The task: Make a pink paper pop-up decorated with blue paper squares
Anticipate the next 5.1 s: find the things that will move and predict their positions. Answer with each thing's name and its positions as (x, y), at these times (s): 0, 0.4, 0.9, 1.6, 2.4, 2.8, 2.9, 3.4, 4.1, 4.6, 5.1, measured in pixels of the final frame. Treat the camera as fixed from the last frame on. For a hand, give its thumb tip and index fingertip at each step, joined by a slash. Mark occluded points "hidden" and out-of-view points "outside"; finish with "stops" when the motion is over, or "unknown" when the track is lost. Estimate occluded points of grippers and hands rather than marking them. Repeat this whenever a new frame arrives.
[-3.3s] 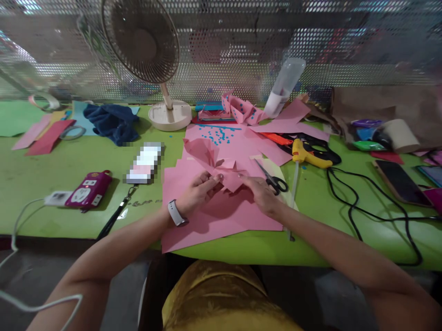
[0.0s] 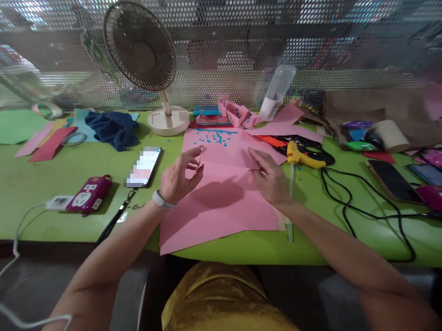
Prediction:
folded pink paper pop-up: (225, 159) (228, 162) (230, 166) (223, 161) (224, 163) (223, 168) (220, 159) (232, 166) (219, 174) stops
left hand: (200, 170)/(200, 165) (199, 174)/(195, 162) (210, 183)/(207, 150) (203, 176)/(200, 142) (201, 172)/(206, 151) (207, 177)/(211, 165) (205, 170)/(207, 161) (218, 184)/(214, 159) (215, 178)/(213, 158) (216, 177)/(214, 158) (217, 177)/(216, 160)
right hand: (254, 169)/(247, 150) (255, 170)/(259, 143) (253, 171)/(263, 143) (254, 170)/(252, 145) (255, 163)/(253, 151) (259, 164)/(260, 150) (268, 158)/(271, 147) (242, 170)/(247, 141) (228, 172)/(223, 162) (228, 171)/(226, 163) (225, 174)/(226, 165)

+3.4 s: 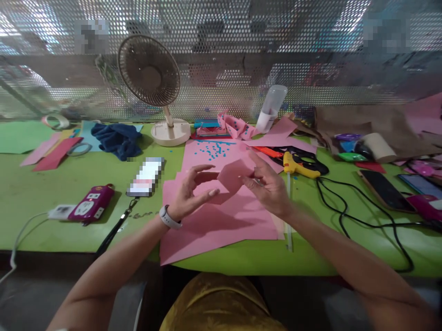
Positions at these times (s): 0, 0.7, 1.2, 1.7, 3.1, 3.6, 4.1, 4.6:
folded pink paper pop-up: (231, 176) (220, 183) (220, 184) (220, 185) (218, 193) (219, 197) (236, 174) (230, 165)
left hand: (218, 193)/(215, 170) (215, 188)/(214, 168) (217, 186)/(215, 168) (218, 186)/(217, 170) (211, 177)/(213, 183) (216, 184)/(215, 191) (219, 202)/(225, 182) (208, 184)/(203, 186)
right hand: (241, 180)/(245, 153) (228, 182)/(224, 172) (228, 181)/(226, 173) (225, 184)/(226, 175) (225, 184)/(228, 178) (224, 185)/(226, 189) (250, 156)/(250, 162) (256, 154)/(254, 156)

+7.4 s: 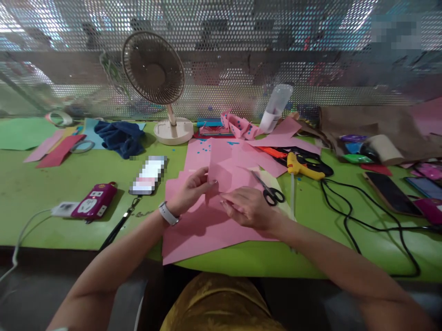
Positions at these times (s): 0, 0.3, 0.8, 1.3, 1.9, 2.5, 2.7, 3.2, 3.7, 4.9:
folded pink paper pop-up: (222, 175) (213, 187) (208, 179) (203, 174) (200, 175) (196, 178) (196, 192) stops
yellow hot glue gun: (300, 167) (300, 167) (300, 167) (300, 167) (300, 167) (300, 167) (300, 167) (300, 167) (297, 165) (272, 167)
small blue paper square: hidden hidden hidden hidden hidden (213, 149) (199, 165) hidden hidden (197, 172)
left hand: (216, 181)/(220, 169) (193, 192)/(207, 182) (201, 188)/(205, 172) (198, 186)/(202, 173) (198, 187)/(202, 179) (195, 179)/(199, 175) (188, 168)/(199, 172) (193, 175)/(198, 176) (187, 171)/(186, 179) (194, 169)/(198, 175)
right hand: (225, 203)/(217, 200) (227, 198)/(222, 203) (238, 153)/(237, 154) (233, 150)/(232, 149) (213, 152)/(212, 151) (210, 150)/(212, 152) (200, 163)/(202, 165) (198, 178)/(199, 178) (297, 168)/(293, 159) (260, 183)/(257, 174)

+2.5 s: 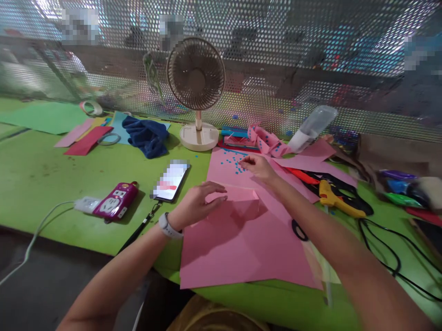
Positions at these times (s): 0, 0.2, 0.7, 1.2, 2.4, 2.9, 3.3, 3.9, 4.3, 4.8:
folded pink paper pop-up: (238, 203) (243, 235) stops
yellow hot glue gun: (335, 200) (335, 200) (335, 200) (333, 196) (315, 201) (266, 215) (262, 217) (261, 219) (258, 232) (259, 233)
small blue paper square: (241, 163) (230, 182) hidden hidden (228, 189) (229, 191) (231, 193) (232, 195) stops
left hand: (227, 198)/(229, 193) (222, 185)/(231, 190) (223, 192)/(228, 194) (219, 187)/(214, 195) (228, 187)/(228, 192) (228, 188)/(228, 193) (230, 190)/(229, 196) stops
right hand: (238, 164)/(239, 166) (232, 180)/(233, 182) (229, 196)/(230, 197) (335, 201)/(331, 189) (302, 217)/(298, 204) (259, 230)/(258, 227) (256, 229)/(254, 228) (257, 232)/(251, 226) (260, 243)/(256, 235) (261, 243)/(256, 236)

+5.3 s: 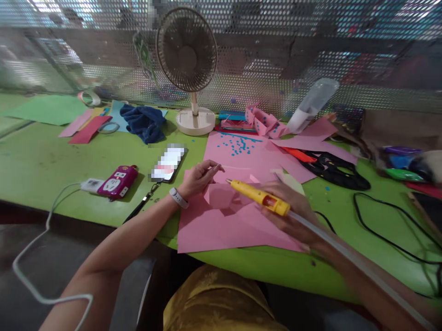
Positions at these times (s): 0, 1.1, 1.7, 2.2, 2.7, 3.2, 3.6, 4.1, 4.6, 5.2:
folded pink paper pop-up: (230, 194) (230, 194) (230, 194) (230, 194) (221, 198) (221, 189) (224, 189) stops
yellow hot glue gun: (262, 198) (332, 177) (334, 180) stops
small blue paper square: (223, 169) (221, 164) (217, 165) (221, 168) (224, 190) (208, 181) (209, 180) stops
left hand: (219, 167)/(221, 172) (217, 163)/(224, 165) (217, 165)/(224, 160) (219, 170)/(227, 164) (205, 199)/(208, 182) (199, 178)/(189, 181) (201, 174)/(191, 179) (204, 175)/(193, 182) stops
right hand: (262, 206)/(257, 195) (322, 180)/(323, 174) (220, 166)/(219, 166) (223, 170)/(222, 171) (227, 191)/(226, 192) (208, 182)/(218, 179) (208, 182)/(224, 178) (209, 177)/(226, 176) (209, 175)/(227, 175) (208, 180)/(225, 177)

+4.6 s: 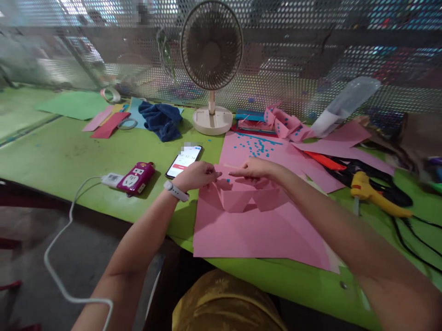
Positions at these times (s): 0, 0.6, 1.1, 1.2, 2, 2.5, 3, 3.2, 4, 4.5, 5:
small blue paper square: (228, 181) (228, 181) (228, 181) (229, 180) (232, 174) (233, 171) hidden hidden hidden hidden hidden
left hand: (221, 175)/(212, 183) (222, 177)/(210, 184) (221, 175)/(207, 182) (222, 175)/(208, 182) (222, 176)/(209, 182) (221, 176)/(210, 183) (222, 177)/(212, 184) (222, 177)/(212, 184) (228, 169)/(226, 174) (226, 169)/(225, 176) (229, 171)/(224, 177)
right hand: (226, 177)/(245, 179) (224, 182)/(243, 180) (225, 180)/(244, 179) (225, 182)/(243, 180) (224, 179)/(243, 181) (232, 169)/(237, 170) (234, 173)/(234, 173) (234, 172)/(233, 174) (227, 166)/(228, 167) (226, 164)/(228, 167) (225, 165)/(227, 170)

